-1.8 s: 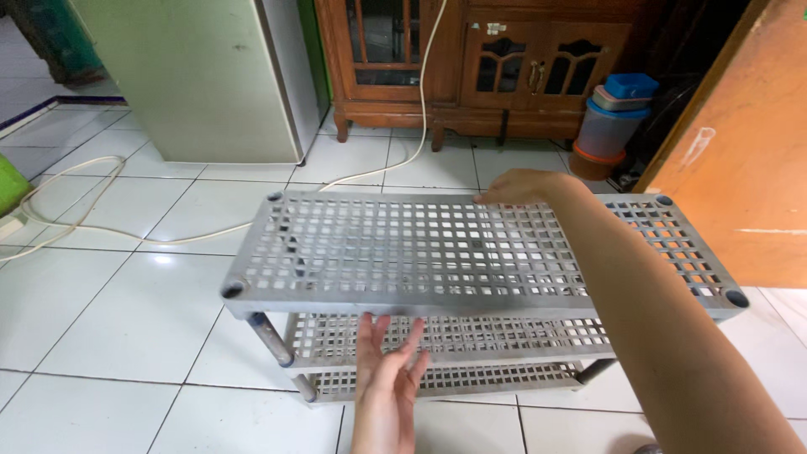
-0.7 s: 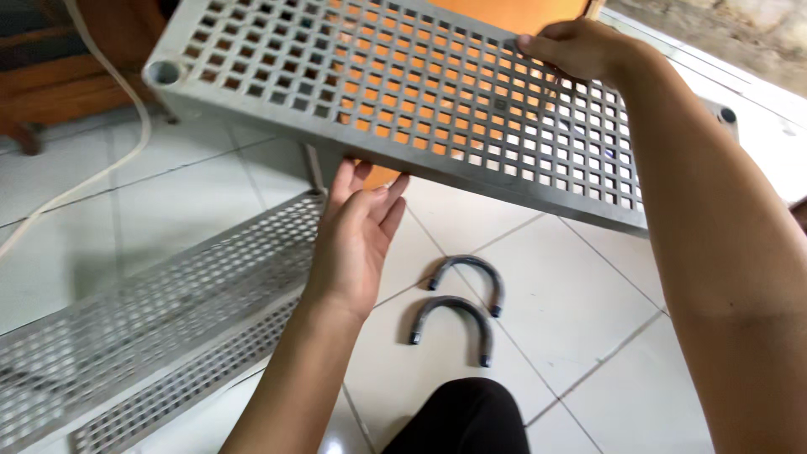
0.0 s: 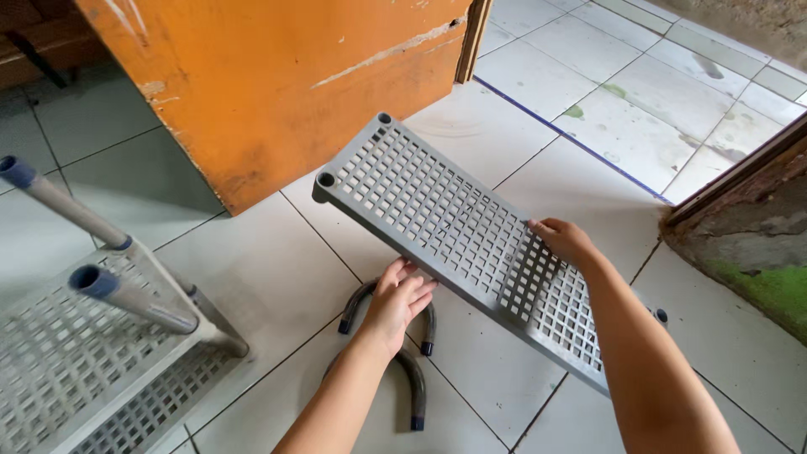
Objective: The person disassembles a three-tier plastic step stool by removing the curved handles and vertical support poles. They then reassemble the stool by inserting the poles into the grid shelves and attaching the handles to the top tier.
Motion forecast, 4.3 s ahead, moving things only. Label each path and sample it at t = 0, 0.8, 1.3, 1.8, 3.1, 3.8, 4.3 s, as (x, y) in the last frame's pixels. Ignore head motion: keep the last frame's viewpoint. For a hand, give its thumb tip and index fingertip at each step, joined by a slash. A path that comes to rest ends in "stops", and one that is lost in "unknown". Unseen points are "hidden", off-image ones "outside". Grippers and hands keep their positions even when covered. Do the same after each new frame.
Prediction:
gray plastic grid shelf: (485, 252) (480, 286) stops
gray pole with blue ends: (136, 300) (136, 300) (136, 300) (136, 300) (151, 309) (333, 294) (441, 371)
left hand: (416, 279)/(412, 255) (406, 294)/(407, 285) (402, 300)/(401, 283) (349, 326)/(360, 299) (181, 319)/(165, 299) (298, 356)/(298, 323) (415, 393)/(441, 370)
right hand: (530, 220)/(534, 227) (505, 261)/(517, 266) (437, 306)/(421, 277) (439, 309)/(419, 286) (188, 325)/(177, 302) (346, 326)/(345, 287) (438, 392)/(449, 372)

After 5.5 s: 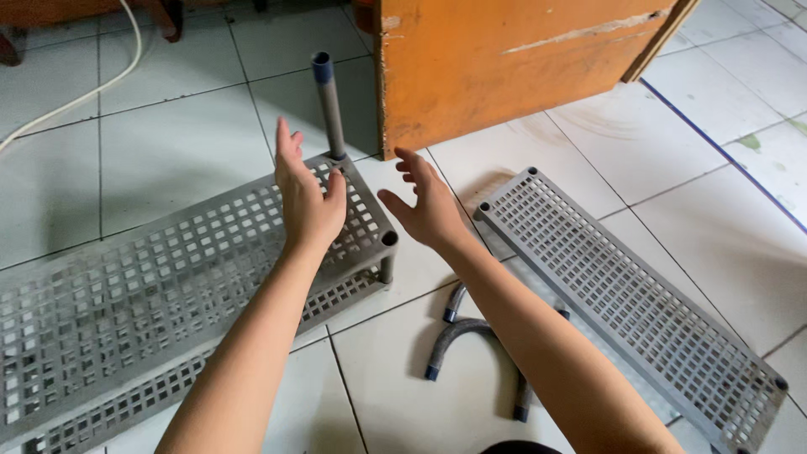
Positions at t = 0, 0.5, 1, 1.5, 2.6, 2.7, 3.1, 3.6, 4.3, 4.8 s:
gray pole with blue ends: (329, 106) (344, 100) (358, 83) (588, 262) (583, 384) (581, 399) stops
left hand: (335, 176)/(286, 128) (348, 136)/(339, 121) (360, 109)/(351, 95) (560, 297)/(562, 278) (521, 367)/(552, 343) (512, 353)/(538, 317) (346, 352)/(330, 317) outside outside outside
right hand: (382, 198)/(399, 156) (346, 142)/(354, 130) (356, 122)/(359, 104) (556, 301)/(569, 276) (569, 391)/(601, 365) (566, 372)/(599, 340) (419, 330)/(438, 295) outside outside outside

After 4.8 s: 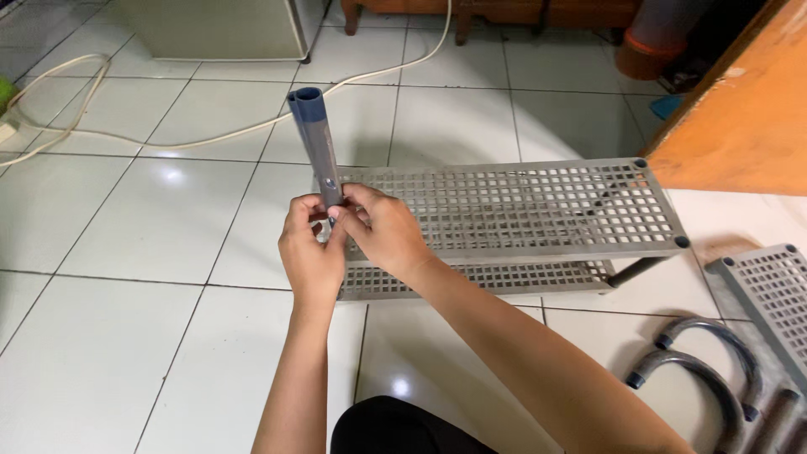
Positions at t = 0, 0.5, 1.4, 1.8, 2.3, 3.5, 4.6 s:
gray pole with blue ends: (319, 154) (664, 184) (768, 436) (762, 441) (789, 415) stops
left hand: (344, 212)/(326, 205) (625, 254)/(619, 234) (734, 447)/(753, 441) (687, 421)/(718, 418) (704, 401)/(755, 378) (334, 199)/(282, 151) (318, 175)/(313, 165)
right hand: (337, 213)/(338, 195) (626, 236)/(659, 196) (739, 443)/(757, 445) (720, 437)/(751, 439) (744, 407)/(787, 390) (372, 200)/(365, 156) (302, 169)/(312, 160)

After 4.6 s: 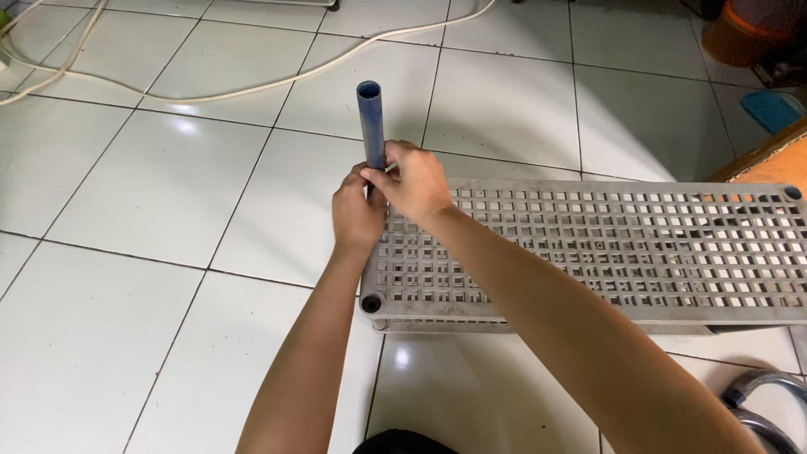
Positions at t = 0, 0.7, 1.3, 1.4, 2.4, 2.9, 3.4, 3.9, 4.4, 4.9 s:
gray pole with blue ends: (372, 136) (377, 85) outside outside outside outside stops
gray grid shelf with legs: (586, 250) (586, 250) (586, 250) (586, 250) (586, 250) (586, 250) (500, 239) (505, 236) (508, 232) (498, 255)
left hand: (381, 182)/(375, 167) (400, 157)/(387, 157) (790, 257)/(785, 236) outside outside/(757, 446) (699, 361)/(675, 320) (553, 357)/(555, 323) (621, 361)/(631, 327) (693, 383)/(688, 361) (735, 219)/(699, 188)
right hand: (365, 176)/(378, 163) (390, 152)/(394, 106) outside outside outside (777, 367)/(796, 342) (734, 304)/(733, 300) (729, 309)/(731, 306) (723, 322)/(720, 309) (654, 267)/(645, 255)

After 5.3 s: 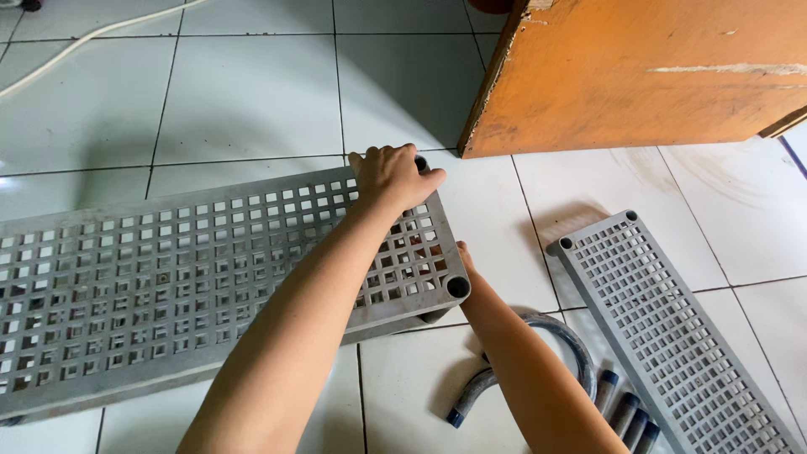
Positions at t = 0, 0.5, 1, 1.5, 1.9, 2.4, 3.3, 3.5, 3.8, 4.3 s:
gray grid shelf with legs: (202, 280) (207, 296) (142, 319) (70, 382) (70, 382) (183, 305) (127, 315) (81, 312) (65, 304) (91, 318)
left hand: (439, 177)/(413, 175) (453, 201)/(426, 192) (400, 193)/(373, 172) (74, 259)/(43, 216) outside (85, 395)/(63, 384) (66, 402)/(73, 385) (47, 354)/(40, 322) (73, 311)/(65, 282) (88, 309)/(68, 281)
right hand: (428, 242)/(420, 242) (452, 251)/(443, 254) (477, 208)/(479, 189) (101, 276)/(100, 229) outside outside outside outside outside outside

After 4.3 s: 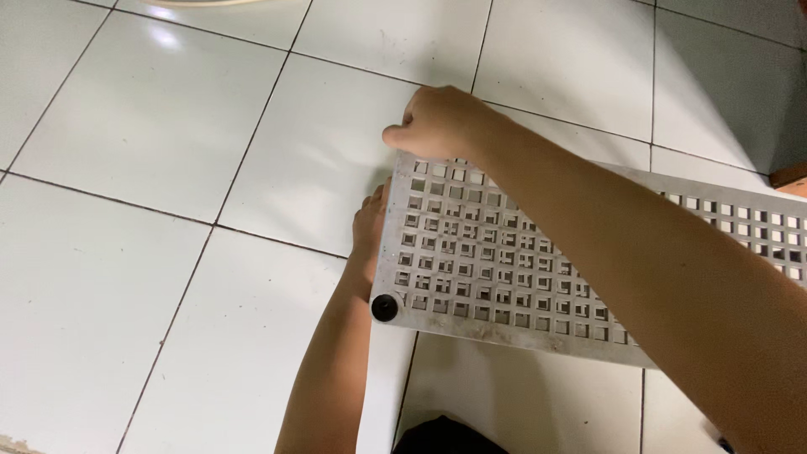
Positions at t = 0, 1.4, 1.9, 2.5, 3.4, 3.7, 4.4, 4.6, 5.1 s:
gray grid shelf with legs: (605, 265) (634, 300) outside outside outside outside outside outside outside
left hand: (411, 211)/(395, 178) (584, 390)/(667, 364) outside outside outside outside outside outside (643, 332)/(707, 301)
right hand: (398, 140)/(419, 151) (696, 209)/(687, 202) outside outside outside outside outside outside (777, 356)/outside

